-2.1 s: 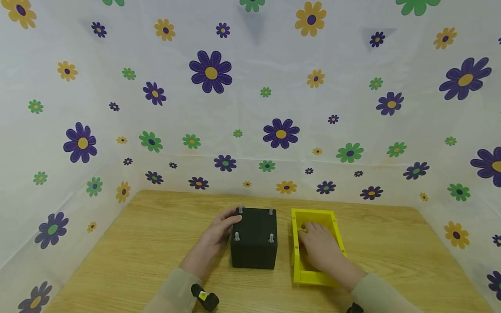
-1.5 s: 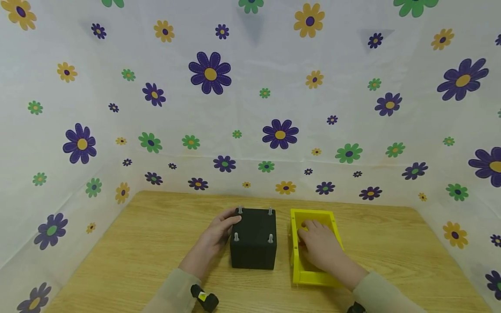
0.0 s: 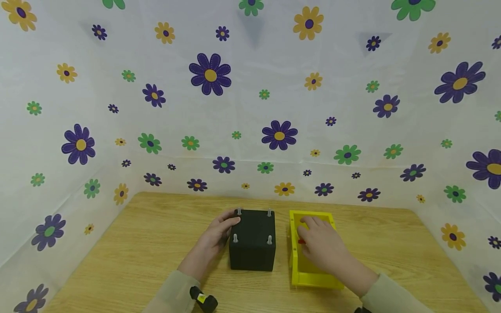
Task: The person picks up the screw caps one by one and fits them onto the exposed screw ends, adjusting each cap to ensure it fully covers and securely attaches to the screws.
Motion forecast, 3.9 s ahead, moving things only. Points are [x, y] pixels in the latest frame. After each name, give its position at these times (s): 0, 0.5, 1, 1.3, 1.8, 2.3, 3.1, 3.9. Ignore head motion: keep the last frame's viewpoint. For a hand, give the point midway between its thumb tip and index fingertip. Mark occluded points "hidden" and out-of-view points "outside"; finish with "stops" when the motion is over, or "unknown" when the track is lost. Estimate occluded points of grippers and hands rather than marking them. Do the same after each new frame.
small red screw cap: [301, 242] [300, 238] [295, 238] [292, 239] [287, 240] [283, 239] [279, 238] [275, 237]
right hand: [291, 236] [291, 232] [286, 233] [281, 233] [278, 235] [274, 234] [269, 233] [266, 233]

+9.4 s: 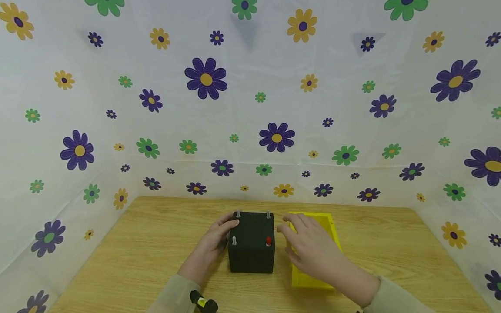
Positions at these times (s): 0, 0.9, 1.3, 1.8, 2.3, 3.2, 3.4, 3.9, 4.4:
right hand: [272, 233] [280, 234] [284, 234] [287, 235] [290, 235] [294, 235] [294, 234] [297, 235] [299, 237]

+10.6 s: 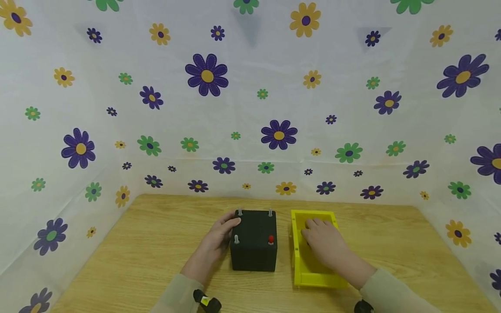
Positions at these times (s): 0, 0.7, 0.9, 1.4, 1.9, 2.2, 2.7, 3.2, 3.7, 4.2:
right hand: [297, 235] [297, 232] [296, 231] [293, 227] [293, 225] [291, 223] [290, 221] [288, 220] [286, 217] [282, 215]

